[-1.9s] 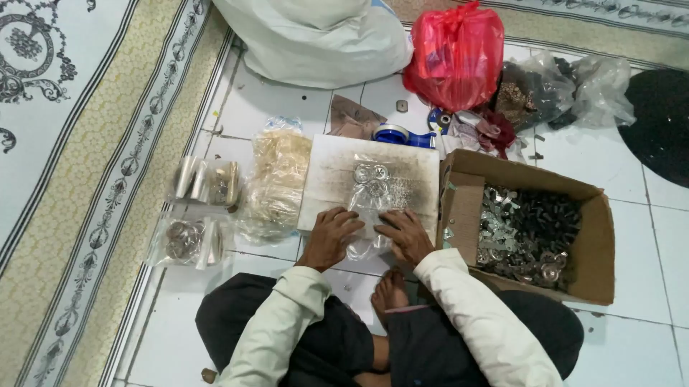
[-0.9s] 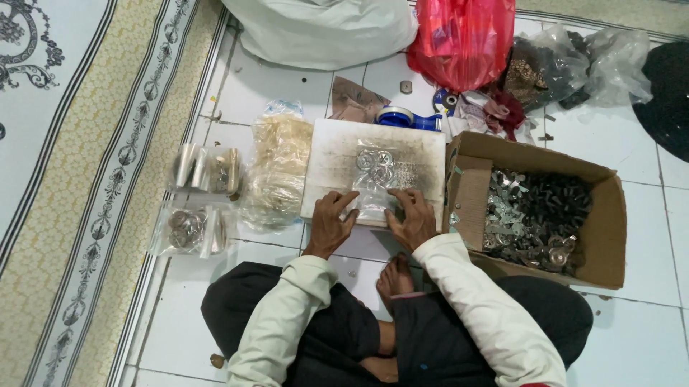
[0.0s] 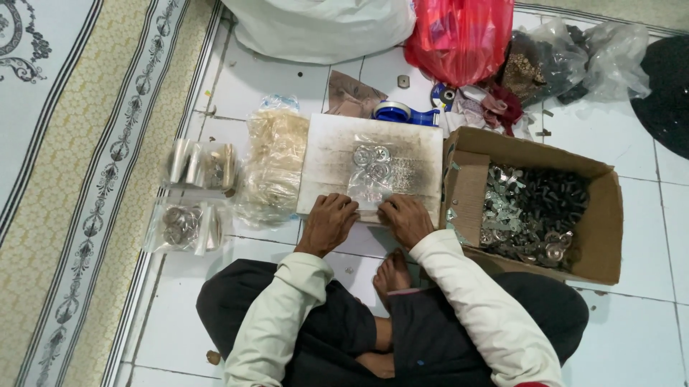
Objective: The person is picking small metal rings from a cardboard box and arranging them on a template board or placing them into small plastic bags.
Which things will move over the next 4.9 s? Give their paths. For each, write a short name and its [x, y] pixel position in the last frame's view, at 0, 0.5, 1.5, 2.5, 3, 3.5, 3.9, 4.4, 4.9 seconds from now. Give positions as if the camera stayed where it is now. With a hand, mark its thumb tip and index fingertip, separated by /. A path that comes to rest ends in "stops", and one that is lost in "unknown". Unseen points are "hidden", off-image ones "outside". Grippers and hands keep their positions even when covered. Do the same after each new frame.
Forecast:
clear plastic bag of metal rings: [371, 173] [371, 173] [370, 175] [371, 181] [371, 182] [371, 181] [370, 181] [371, 186] [371, 188]

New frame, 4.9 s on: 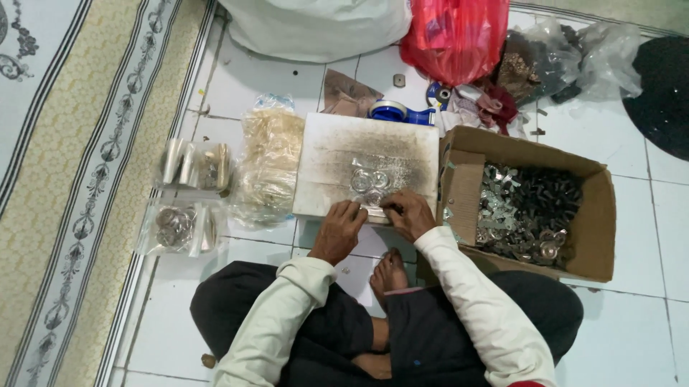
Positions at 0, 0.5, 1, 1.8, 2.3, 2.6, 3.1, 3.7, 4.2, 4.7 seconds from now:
left hand: [362, 216]/[365, 216] [367, 222]/[381, 208] stops
right hand: [387, 212]/[384, 206] [431, 135]/[433, 137] [424, 113]/[421, 114] [432, 119]/[443, 127] [430, 120]/[442, 126] [428, 119]/[443, 110] [444, 123]/[445, 111] [397, 147]/[397, 113] [370, 198]/[357, 177] [374, 203]/[367, 184]

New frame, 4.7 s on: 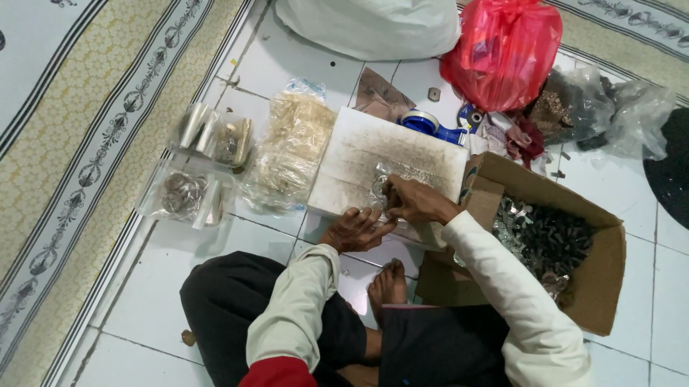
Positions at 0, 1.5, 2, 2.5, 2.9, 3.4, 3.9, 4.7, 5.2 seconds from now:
clear plastic bag of metal rings: [381, 191] [389, 191] [383, 195] [379, 195] [388, 204] [391, 210] [391, 225] [201, 192] [174, 202]
left hand: [381, 229]/[396, 219] [379, 226]/[397, 215] [377, 231]/[387, 215] [371, 223]/[373, 223] [416, 243]/[417, 238] [377, 195]/[374, 193] [367, 221]/[360, 223] [148, 197]/[139, 196] [241, 235]/[230, 243]
right hand: [391, 216]/[387, 194] [417, 196]/[428, 186] [409, 229]/[416, 221] [414, 233]/[417, 227] [412, 224]/[407, 232] [419, 227]/[417, 232] [411, 236]/[409, 239] [216, 202]/[222, 203] [295, 279]/[295, 274]

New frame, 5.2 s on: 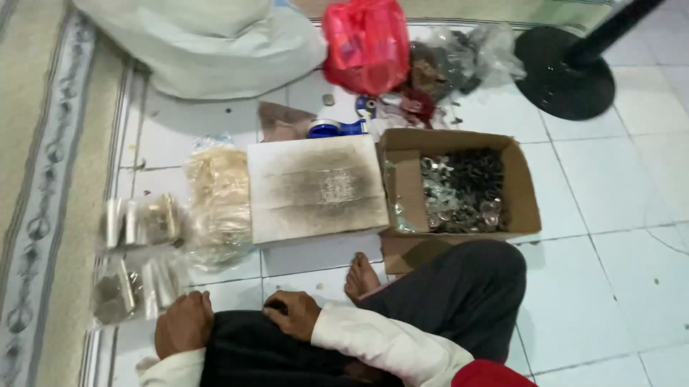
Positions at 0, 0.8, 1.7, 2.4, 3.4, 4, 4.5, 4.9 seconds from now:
left hand: [205, 297]/[198, 309] [346, 269]/[345, 264] [462, 232]/[465, 234] [460, 228]/[460, 226] [459, 244]/[458, 254] [455, 240]/[454, 243] stops
right hand: [268, 314]/[268, 309] [356, 292]/[357, 286] [502, 226]/[506, 223] [514, 220]/[522, 226] [495, 249]/[485, 242] [495, 234]/[497, 229] [502, 225]/[506, 226] [492, 225]/[494, 219]

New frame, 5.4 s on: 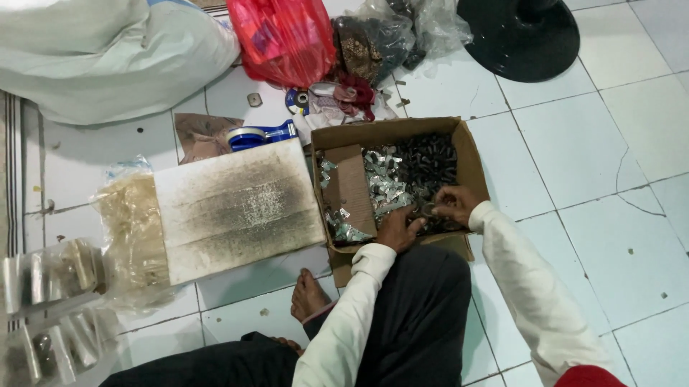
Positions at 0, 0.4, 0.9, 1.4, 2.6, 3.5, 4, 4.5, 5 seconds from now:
round silver metal ring: hidden [416, 215] [396, 202] [194, 191] [178, 188] stops
round silver metal ring: [427, 209] [427, 207] [433, 195] [255, 177] [208, 185] [198, 182] stops
left hand: [420, 220]/[415, 212] [410, 216]/[413, 211] [391, 205]/[391, 200] [185, 193]/[184, 191] [208, 189]/[198, 178] [414, 213]/[414, 215] [404, 198]/[404, 194] [215, 178]/[211, 176] [218, 188]/[206, 180]
right hand: [436, 210]/[439, 205] [432, 211]/[432, 203] [433, 190]/[435, 182] [251, 178]/[250, 169] [240, 180]/[235, 169] [444, 214]/[446, 207] [432, 189]/[435, 181] [250, 171]/[251, 162] [237, 181]/[243, 160]

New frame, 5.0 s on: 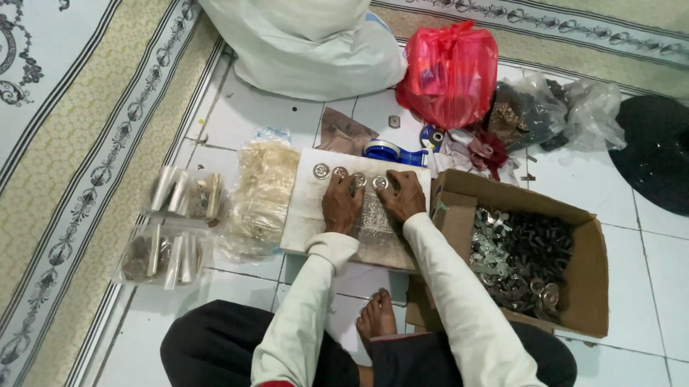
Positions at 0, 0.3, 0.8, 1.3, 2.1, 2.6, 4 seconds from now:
round silver metal ring: hidden hidden hidden hidden hidden [427, 196] [398, 189]
round silver metal ring: hidden hidden hidden hidden [554, 292] [460, 204] [410, 189]
left hand: [363, 189]/[355, 179] [364, 189]/[358, 180] [490, 236]/[493, 231] [534, 281]/[531, 282] [566, 281]/[564, 276] [433, 196]/[431, 195] [457, 207]/[457, 203]
right hand: [378, 189]/[388, 173] [377, 193]/[383, 174] [524, 243]/[524, 237] [558, 301]/[559, 296] [575, 284]/[578, 282] [480, 206]/[484, 197] [507, 205]/[504, 196]

